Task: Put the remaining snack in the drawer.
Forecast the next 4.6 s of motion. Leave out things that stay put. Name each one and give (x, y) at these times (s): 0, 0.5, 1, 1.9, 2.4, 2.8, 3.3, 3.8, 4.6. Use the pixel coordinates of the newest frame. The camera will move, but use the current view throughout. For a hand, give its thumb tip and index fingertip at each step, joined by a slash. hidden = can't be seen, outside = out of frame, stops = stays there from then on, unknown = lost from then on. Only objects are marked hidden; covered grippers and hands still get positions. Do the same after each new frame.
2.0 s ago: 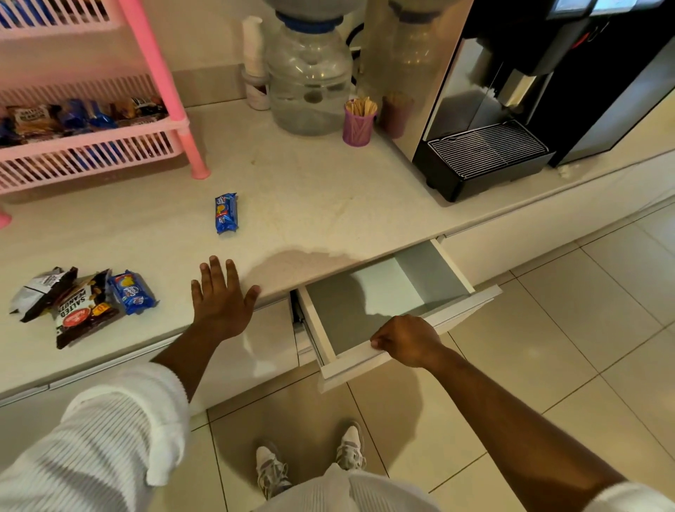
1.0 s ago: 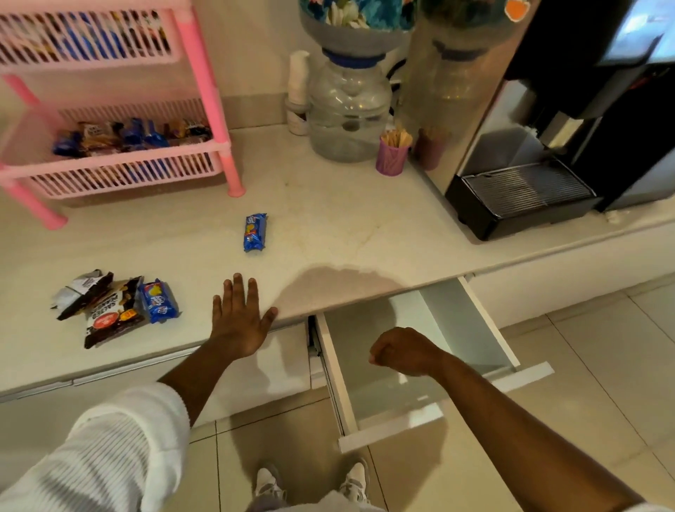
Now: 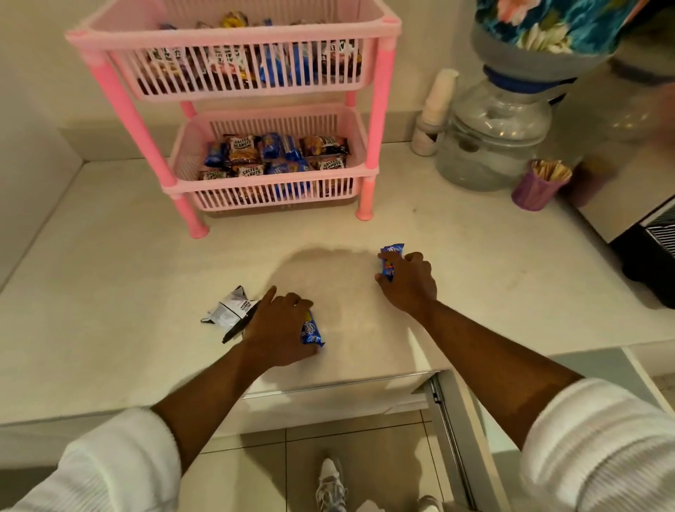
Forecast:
blue biscuit packet: (391, 261) (408, 271) (555, 365) (525, 441) (509, 443) stops
blue biscuit packet: (311, 329) (332, 326) (517, 412) hidden hidden hidden (486, 446) stops
left hand: (322, 345)/(313, 300) (335, 342)/(337, 296) (538, 443)/(520, 376) (518, 469)/(492, 418) (504, 460)/(490, 417) (505, 464)/(489, 416) (546, 439)/(528, 411) (356, 359)/(354, 348) (241, 331)/(228, 295)
right hand: (378, 275)/(384, 256) (402, 287)/(400, 275) (542, 379)/(563, 368) (512, 450)/(531, 440) (509, 444)/(516, 425) (514, 446)/(520, 426) (532, 425)/(531, 413) (395, 350)/(398, 341) (245, 338)/(280, 308)

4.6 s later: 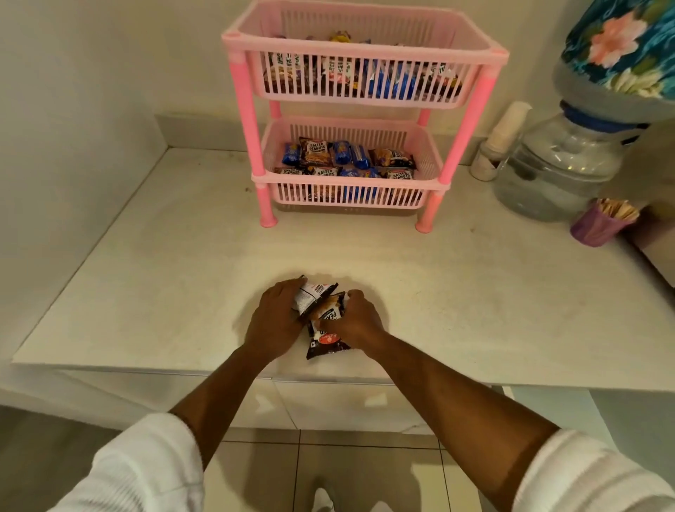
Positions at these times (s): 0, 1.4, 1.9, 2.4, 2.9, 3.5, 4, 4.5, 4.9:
white drawer: (601, 438) (601, 438) (601, 438) (601, 438) (601, 438) (601, 438) (667, 484) (669, 493) (652, 466)
salted peanuts packet: (328, 325) outside (643, 481) (619, 474) (613, 474) (647, 473) stops
salted peanuts packet: (313, 297) (664, 432) (605, 472) (591, 472) (591, 478) (626, 485) stops
left hand: (309, 316)/(301, 280) (661, 428)/outside (608, 470)/(591, 459) (579, 449)/(548, 433) (568, 493)/(566, 450) (621, 488)/(601, 458) outside outside outside
right hand: (312, 323)/(342, 301) outside (639, 470)/(638, 475) (628, 482)/(628, 453) (619, 484)/(602, 467) (643, 480)/(631, 463) outside outside outside/(657, 511)

